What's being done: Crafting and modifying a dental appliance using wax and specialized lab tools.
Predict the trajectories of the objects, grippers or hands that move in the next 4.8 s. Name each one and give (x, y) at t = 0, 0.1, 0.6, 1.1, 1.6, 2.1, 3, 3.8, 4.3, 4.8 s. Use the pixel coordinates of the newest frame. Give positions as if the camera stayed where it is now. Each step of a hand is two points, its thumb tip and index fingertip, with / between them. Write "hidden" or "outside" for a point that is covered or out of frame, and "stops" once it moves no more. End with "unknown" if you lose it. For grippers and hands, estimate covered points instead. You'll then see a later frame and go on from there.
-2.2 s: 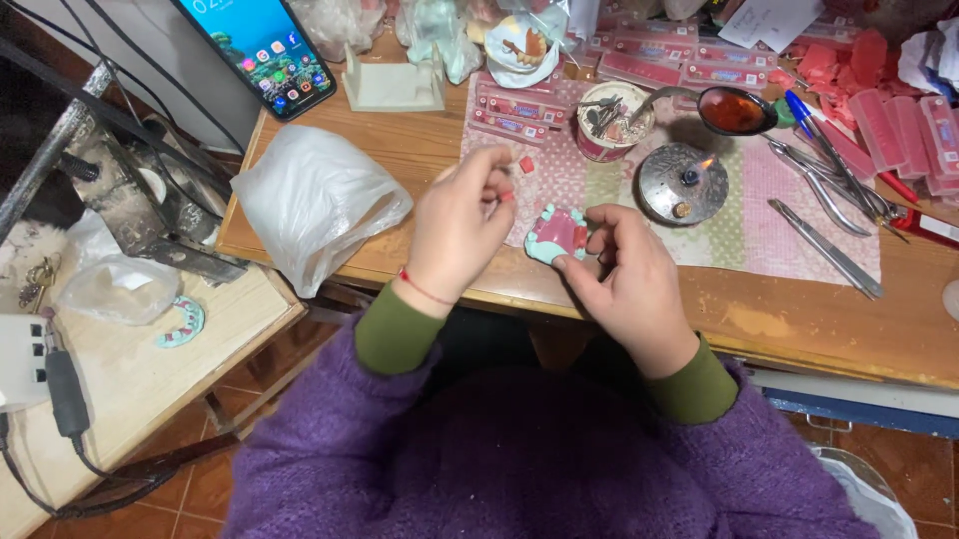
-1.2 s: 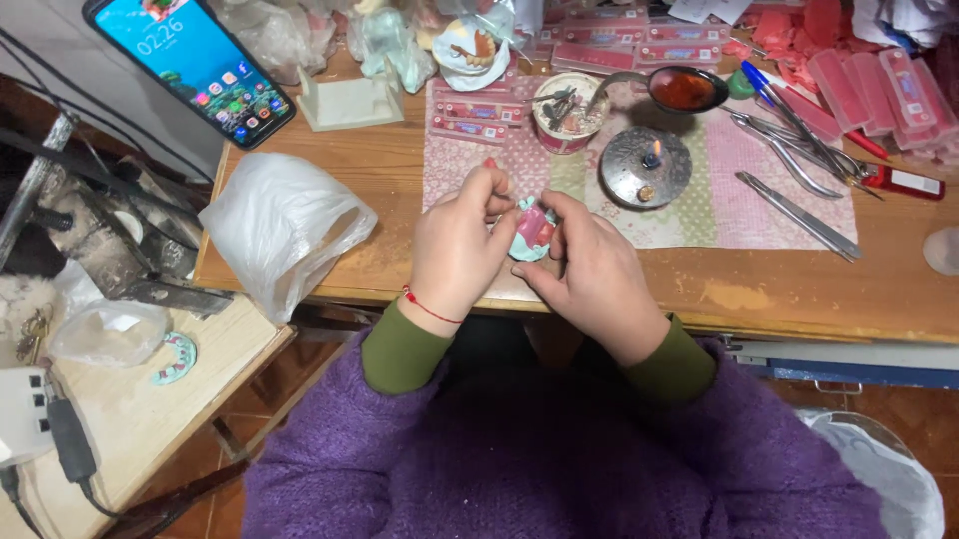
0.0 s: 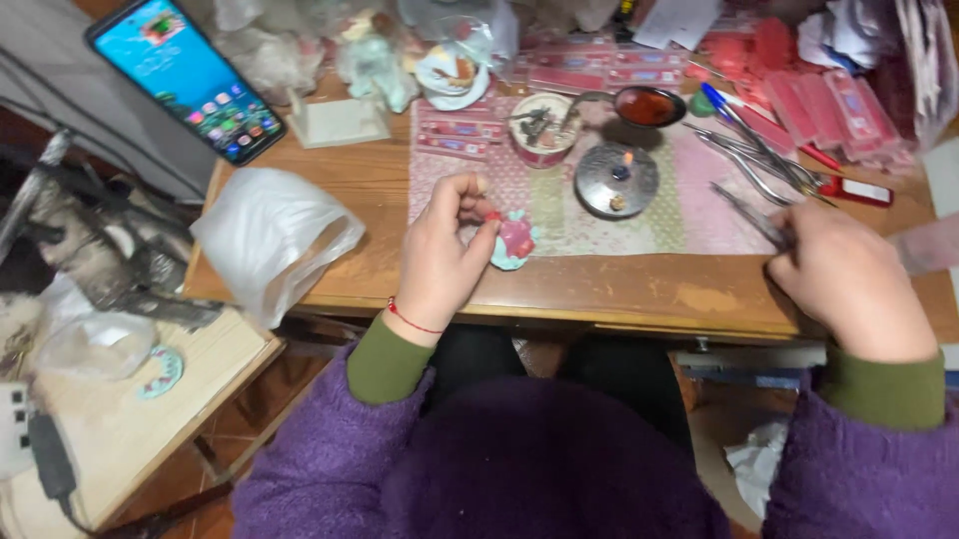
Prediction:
slim metal wax carver: (764, 225) (775, 213) (623, 232) (622, 251) (620, 240) (720, 190) (724, 190) (717, 194) (758, 164) (763, 150)
small red wax piece: (493, 217) (481, 209) (513, 227) (517, 240) (520, 235) (632, 160) (631, 167) (631, 163) (675, 128) (682, 112)
left hand: (493, 222)/(478, 189) (482, 217)/(464, 182) (506, 235)/(489, 201) (513, 247)/(497, 220) (519, 242)/(506, 215) (484, 210)/(472, 193) (466, 205)/(463, 209) (468, 207)/(460, 207) (470, 211)/(462, 210) (476, 213)/(466, 210)
right hand: (780, 255)/(785, 228) (772, 246)/(772, 230) (572, 233)/(582, 221) (565, 249)/(575, 244) (567, 242)/(573, 237) (676, 181)/(701, 174) (689, 171)/(707, 182) (675, 187)/(706, 180) (734, 152)/(759, 153) (736, 138)/(759, 131)

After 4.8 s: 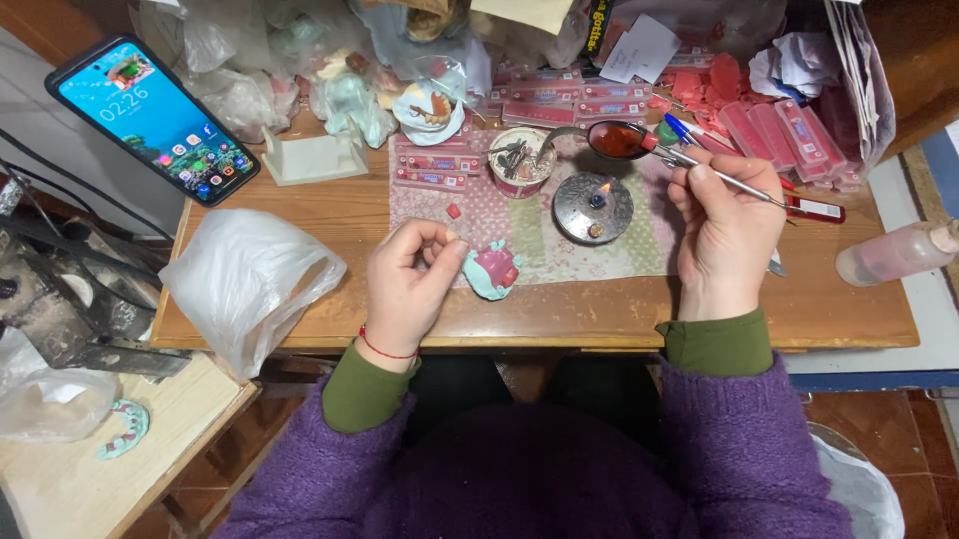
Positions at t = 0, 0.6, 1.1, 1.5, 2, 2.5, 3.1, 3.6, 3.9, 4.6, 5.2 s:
slim metal wax carver: (727, 180) (742, 192) (575, 250) (559, 252) (570, 252) (747, 187) (698, 247) stops
small red wax piece: (650, 144) (664, 152) (502, 257) (490, 265) (489, 261) (477, 255) (488, 258) (494, 265) (495, 267) (499, 271) (505, 284)
left hand: (461, 245)/(450, 242) (459, 243)/(450, 240) (506, 282)/(481, 220) (496, 276)/(465, 209) (493, 273)/(457, 208) (485, 264)/(440, 202) (487, 267)/(465, 218) (496, 272)/(483, 232) (497, 273)/(493, 241) (507, 278)/(481, 228) (498, 288)/(476, 223)
right hand: (701, 168)/(721, 161) (717, 181)/(742, 177) (568, 249)/(585, 235) (556, 252)/(573, 239) (552, 253)/(572, 243) (683, 221)/(696, 198) (578, 264)/(577, 256) (505, 262)/(492, 271) (506, 263)/(497, 274) (511, 265)/(501, 274) (518, 283)/(508, 283)

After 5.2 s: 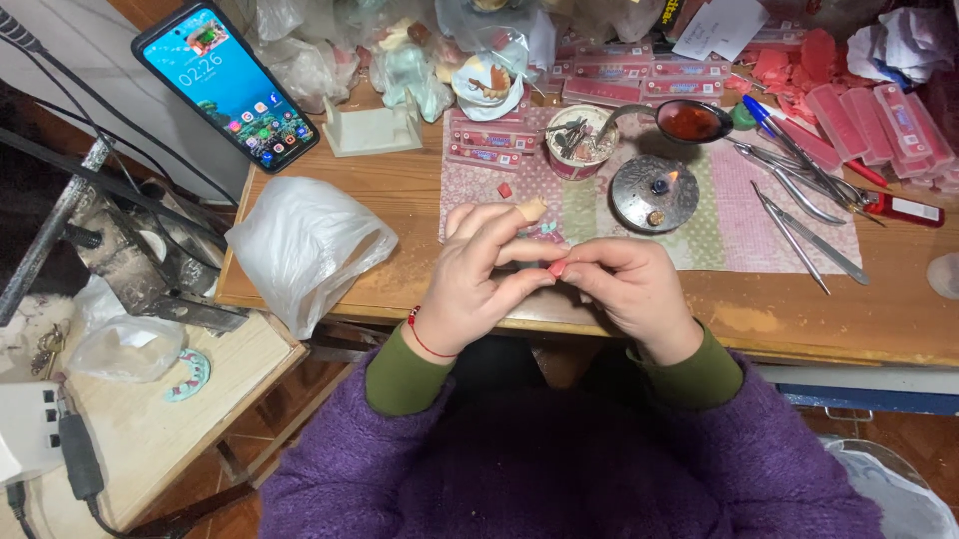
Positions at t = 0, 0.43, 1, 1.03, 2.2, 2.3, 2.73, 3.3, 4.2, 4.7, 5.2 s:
teal dental model with pink wax plate: (545, 244) (545, 244) (545, 244) (545, 244) (541, 258) (540, 259) (540, 259) (534, 259) (530, 246) (522, 242) (550, 264)
small red wax piece: (557, 269) (610, 233) (684, 181) (681, 182) (559, 248) (558, 246) (556, 243) (552, 242) (536, 225) (506, 230) (532, 268)
left hand: (551, 273)/(535, 204) (552, 281)/(518, 173) (530, 259)/(491, 181) (534, 260)/(496, 183) (543, 255)/(524, 203) (542, 255)/(523, 205) (539, 253)/(515, 213) (533, 253)/(512, 223) (519, 241)/(488, 210) (514, 250)/(478, 199) (496, 257)/(470, 195)
right hand: (569, 269)/(558, 268) (557, 295)/(557, 259) (679, 194)/(693, 177) (677, 193)/(691, 177) (559, 256)/(566, 241) (558, 257)/(567, 241) (556, 255)/(562, 235) (549, 253)/(558, 238) (530, 262)/(553, 200) (533, 262)/(551, 212) (560, 261)/(567, 226)

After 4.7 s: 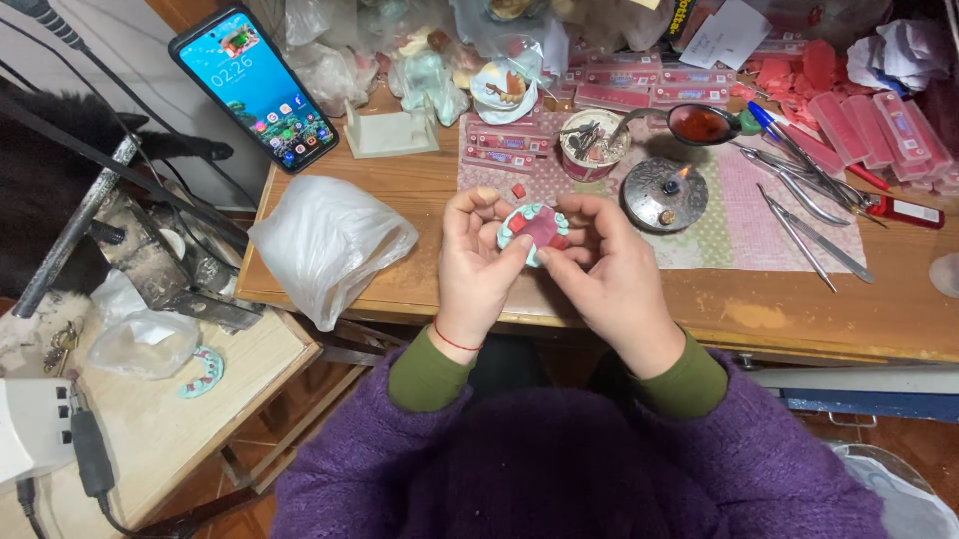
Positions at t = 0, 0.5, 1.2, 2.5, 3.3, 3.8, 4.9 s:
teal dental model with pink wax plate: (533, 234) (560, 257) (556, 249) (552, 265) stops
small red wax piece: (517, 223) (540, 260) (532, 250) (524, 276) stops
terracotta bowl of wax pieces: hidden hidden hidden outside outside (513, 330) (491, 336)
small white ball with dark lines: hidden hidden hidden hidden hidden (499, 330) (487, 346)
left hand: (526, 242)/(492, 192) (508, 248)/(484, 187) (509, 187)/(518, 151) (467, 291)/(434, 307) (456, 322)/(431, 309) (446, 381)/(449, 249) (467, 380)/(465, 276)
right hand: (544, 253)/(562, 205) (570, 253)/(577, 220) (557, 253)/(578, 210) (668, 210)/(682, 169) outside (578, 384)/(585, 376) (505, 371)/(515, 333)

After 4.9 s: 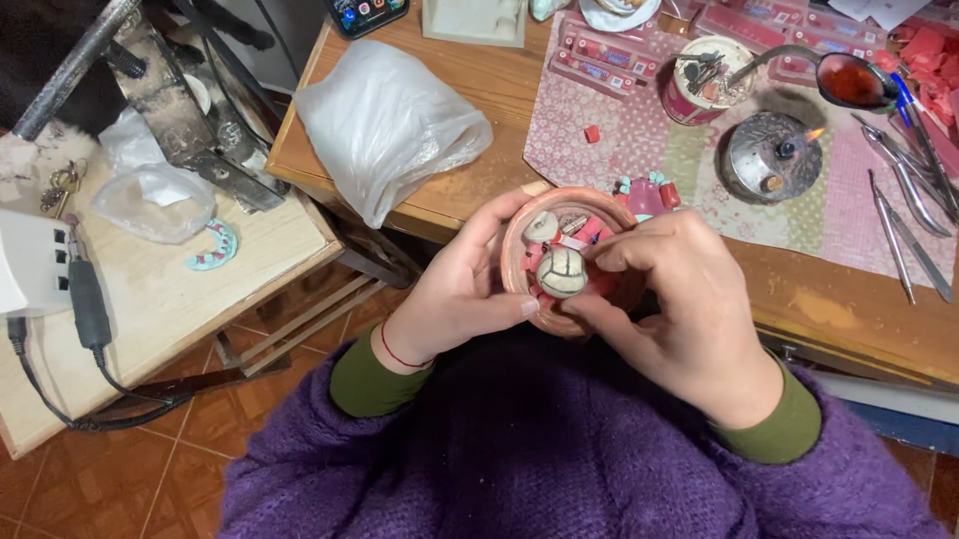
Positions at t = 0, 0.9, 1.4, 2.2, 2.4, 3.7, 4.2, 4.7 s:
terracotta bowl of wax pieces: (571, 260) (577, 260) (577, 265) (572, 269) (574, 271) (597, 327) (606, 311) (596, 310)
small white ball with dark lines: (562, 271) (608, 226) (609, 235) (602, 241) (605, 242) hidden hidden hidden
left hand: (538, 302)/(548, 189) (539, 302)/(554, 194) (536, 301)/(549, 196) (537, 302)/(554, 194) (534, 301)/(555, 200) (562, 348)/(596, 262) (565, 327)/(592, 241) (566, 319)/(590, 235)
right hand: (574, 303)/(607, 261) (612, 259)/(640, 225) (614, 267)/(627, 241) (592, 301)/(578, 264) (594, 303)/(580, 267) (576, 360)/(586, 337) (623, 312)/(613, 285) (589, 350)/(585, 322)

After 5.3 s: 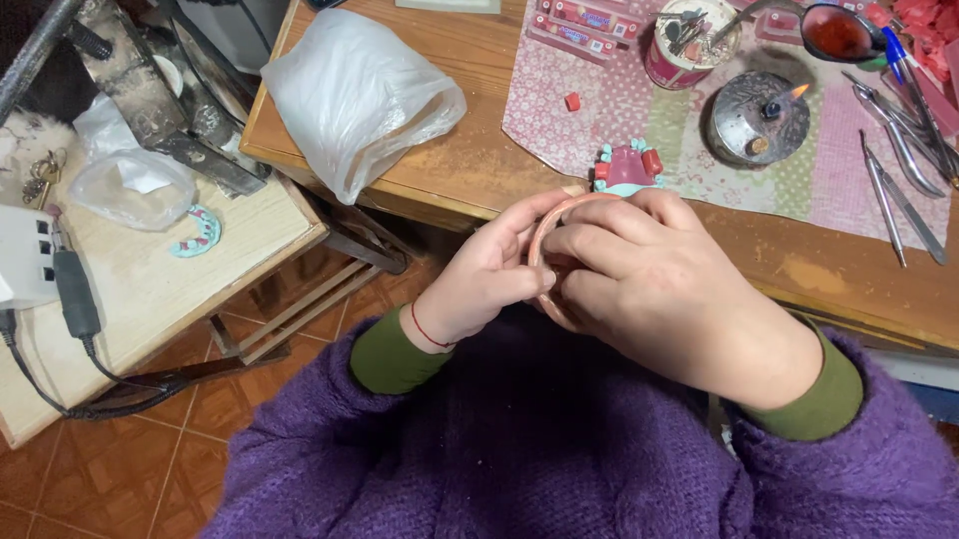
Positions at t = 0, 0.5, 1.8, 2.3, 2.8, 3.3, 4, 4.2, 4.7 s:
terracotta bowl of wax pieces: (584, 264) (587, 256) (520, 231) (523, 224) (531, 207) (530, 189) (537, 200) (544, 206) (544, 206)
small white ball with dark lines: hidden hidden (547, 199) (551, 191) (558, 174) (556, 155) (566, 165) (565, 168) hidden
small red wax piece: hidden (571, 271) (646, 160) (653, 155) (661, 150) (632, 187) hidden hidden hidden
left hand: (553, 277)/(577, 190) (543, 261)/(568, 189) (472, 243)/(496, 174) (477, 230)/(501, 168) (484, 227)/(500, 150) (481, 215)/(494, 136) (500, 220)/(513, 142) (508, 224)/(521, 146) (511, 226)/(531, 145)
right hand: (563, 309)/(562, 291) (585, 277)/(595, 267) (652, 165)/(648, 140) (637, 165)/(641, 144) (651, 167)/(654, 139) (624, 195)/(639, 173) (544, 221)/(545, 189) (548, 208)/(540, 184) (512, 235)/(508, 197)

